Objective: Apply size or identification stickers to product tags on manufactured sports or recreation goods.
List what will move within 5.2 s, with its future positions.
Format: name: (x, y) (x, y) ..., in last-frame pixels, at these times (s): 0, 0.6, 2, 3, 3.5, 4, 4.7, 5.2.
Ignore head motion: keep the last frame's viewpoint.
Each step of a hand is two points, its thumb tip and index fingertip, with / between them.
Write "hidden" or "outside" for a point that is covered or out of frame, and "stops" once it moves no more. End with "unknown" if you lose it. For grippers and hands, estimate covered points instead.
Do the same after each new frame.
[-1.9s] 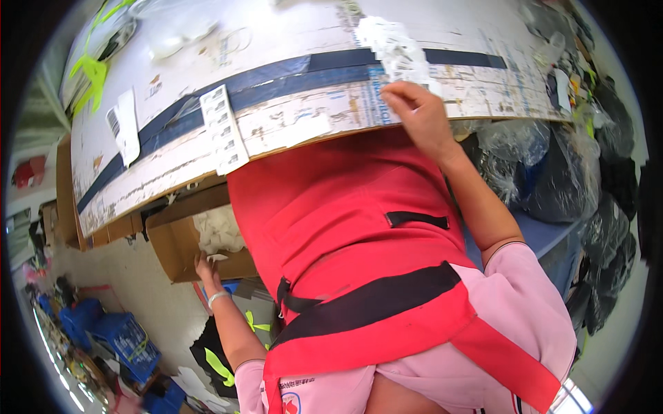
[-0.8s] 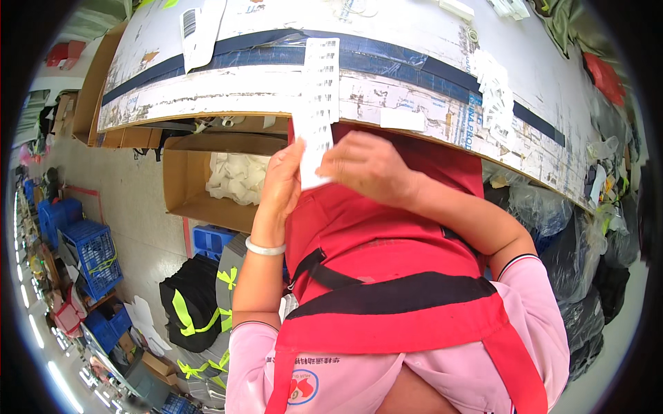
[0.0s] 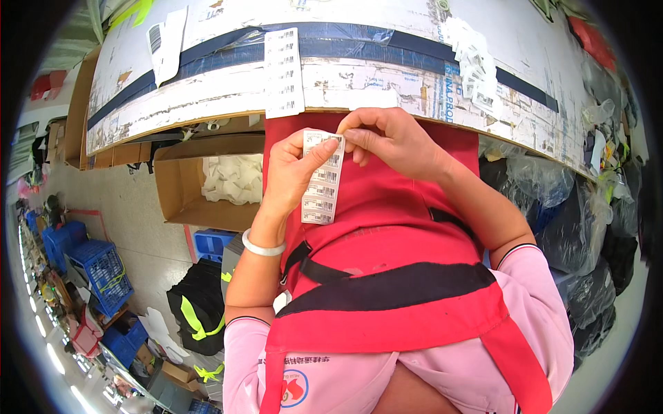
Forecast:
barcode sticker strip: (322, 177) (329, 178) (334, 171) (335, 170) (334, 171) (334, 172) (335, 174) (345, 173)
small barcode label: (323, 138) (335, 140) (374, 93) (367, 102) (366, 102) (377, 104) (472, 101) hidden
right hand: (349, 135)/(342, 141) (359, 139)/(355, 143) (394, 95)/(393, 89) (378, 95)/(381, 102) (376, 96)/(380, 103) (392, 99)/(391, 106) (474, 96)/(482, 103) (461, 86)/(471, 76)

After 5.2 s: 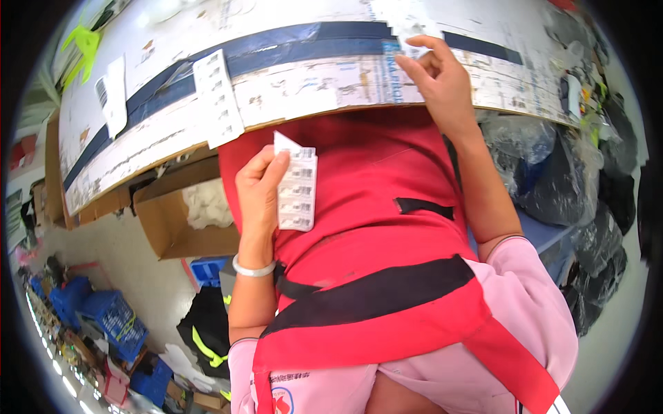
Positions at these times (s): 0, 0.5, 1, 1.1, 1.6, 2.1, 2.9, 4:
small barcode label: hidden (303, 154) (291, 146) (306, 112) (306, 104) (305, 105) (331, 96) hidden
left hand: (283, 155)/(290, 154) (290, 154)/(297, 153) (263, 146)/(277, 150) (265, 146)/(280, 150) (268, 143)/(282, 148) (267, 144)/(281, 148) (266, 144)/(281, 147) (284, 169)/(287, 148)
right hand: (400, 61)/(410, 48) (317, 149)/(314, 151) (310, 142)/(309, 137) (322, 104)/(323, 109) (316, 95)/(321, 99) (315, 94)/(321, 99) (346, 86)/(347, 93) (305, 182)/(307, 186)

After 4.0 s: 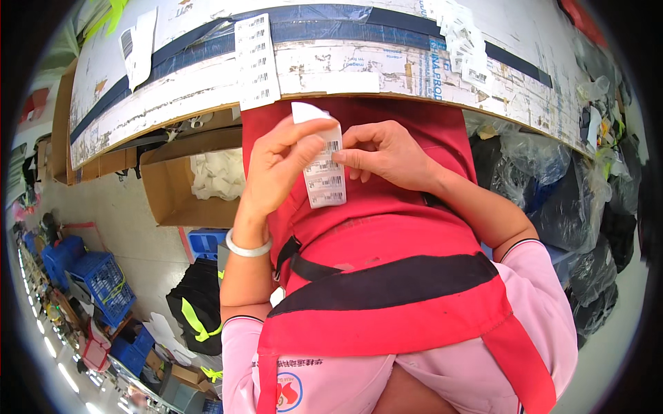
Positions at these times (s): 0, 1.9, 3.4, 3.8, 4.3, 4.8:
barcode sticker strip: (322, 158) hidden (332, 157) (332, 147) (327, 159) (327, 160)
small barcode label: (326, 147) (347, 83) hidden hidden hidden hidden
small barcode label: hidden hidden (329, 145) (334, 134) (346, 81) (346, 82)
right hand: (339, 159)/(339, 164) (359, 75)/(361, 80) (345, 160)/(348, 164) (350, 126)/(350, 125) (360, 75)/(362, 80) (359, 75)/(361, 80)

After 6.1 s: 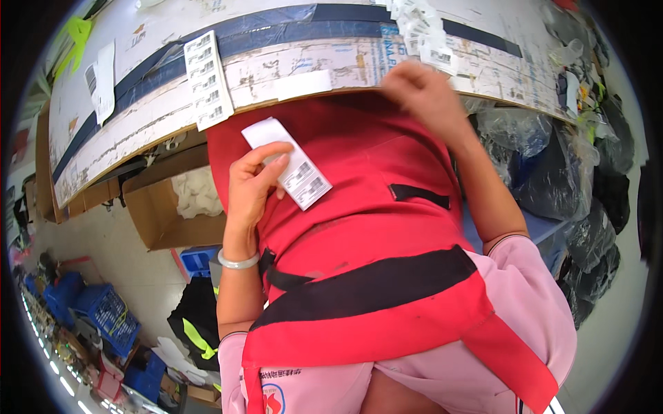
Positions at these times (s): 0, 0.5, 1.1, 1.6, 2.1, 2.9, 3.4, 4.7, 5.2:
barcode sticker strip: (289, 164) (280, 152) (288, 163) (287, 163) (288, 163) (289, 163) (282, 163) (283, 150) (283, 150)
small barcode label: hidden (286, 155) (302, 84) (297, 86) (297, 87) (298, 86) (434, 61) hidden hidden
left hand: (285, 160)/(290, 148) (292, 165)/(295, 155) (270, 142)/(290, 153) (276, 145)/(291, 152) (277, 146)/(292, 151) (276, 144)/(291, 149) (266, 145)/(281, 148) (260, 143)/(293, 149) (268, 142)/(292, 147)
right hand: (383, 87)/(388, 84) (300, 140)/(304, 143) (314, 75)/(318, 80) (305, 76)/(312, 80) (305, 78)/(312, 82) (306, 76)/(312, 82) (438, 55)/(446, 59) (314, 80)/(317, 83) (308, 75)/(313, 78)

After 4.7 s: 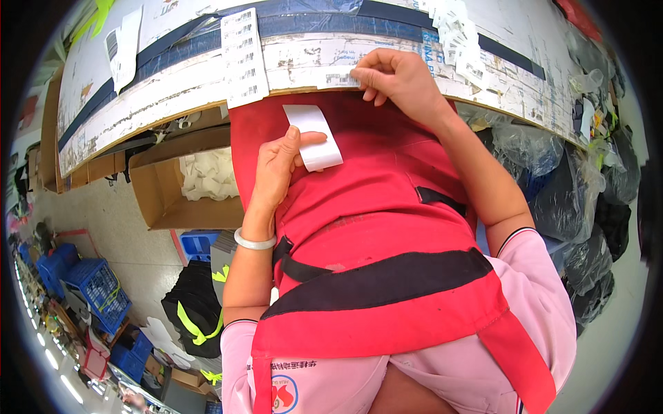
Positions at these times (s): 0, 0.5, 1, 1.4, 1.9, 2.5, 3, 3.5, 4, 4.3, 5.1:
barcode sticker strip: (314, 138) (314, 138) (315, 139) (315, 138) (315, 137) (301, 143) hidden hidden hidden hidden hidden
barcode sticker strip: (245, 58) (245, 58) (245, 58) (245, 58) (245, 58) (245, 58) (245, 58) (244, 54) (240, 54) (242, 56) (286, 166)
small barcode label: (341, 79) (337, 76) (337, 76) (336, 75) (337, 77) (463, 68) hidden hidden hidden hidden hidden
left hand: (292, 128)/(323, 138) (300, 127)/(322, 137) (302, 129)/(323, 137) (302, 130)/(322, 137) (304, 129)/(322, 136) (290, 145)/(298, 134) (213, 193)/(201, 188) (219, 155)/(216, 147) (250, 140)/(253, 130) (249, 138)/(257, 129) (283, 124)/(290, 121)
right hand: (356, 72)/(357, 76) (350, 66)/(352, 71) (349, 68)/(353, 73) (347, 67)/(351, 72) (353, 68)/(354, 74) (468, 65)/(479, 64) (279, 112)/(267, 80) (258, 98)/(255, 88) (256, 96)/(252, 85) (263, 98)/(256, 92) (299, 115)/(297, 119)

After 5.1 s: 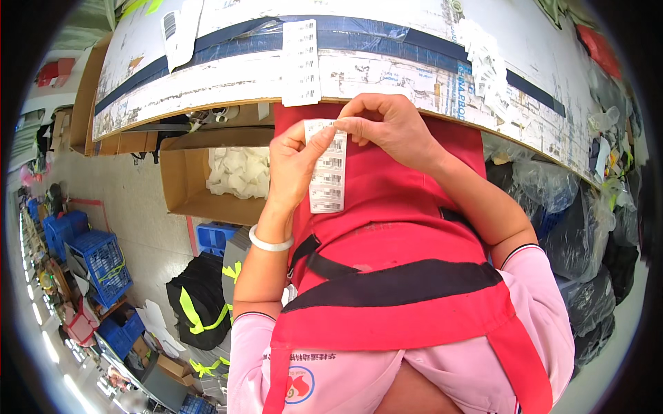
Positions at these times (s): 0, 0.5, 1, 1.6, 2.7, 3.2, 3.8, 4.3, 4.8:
barcode sticker strip: (326, 167) (332, 166) (346, 163) (325, 162) (328, 162) (328, 162) (328, 162) (330, 166) (344, 163)
small barcode label: (325, 126) (334, 129) (353, 122) (364, 151) (381, 93) (378, 94) (376, 94) (424, 97) (497, 107)
left hand: (330, 129)/(335, 128) (343, 129)/(343, 123) (356, 133)/(355, 129) (322, 127)/(329, 130) (324, 126)/(330, 130) (325, 125)/(331, 130) (326, 126)/(331, 130) (328, 132)/(333, 133) (345, 129)/(350, 127)
right hand: (345, 123)/(342, 126) (355, 130)/(350, 133) (373, 122)/(369, 127) (376, 144)/(379, 143) (393, 90)/(395, 94) (388, 90)/(393, 94) (387, 89)/(390, 94) (439, 96)/(437, 101) (498, 108)/(510, 115)

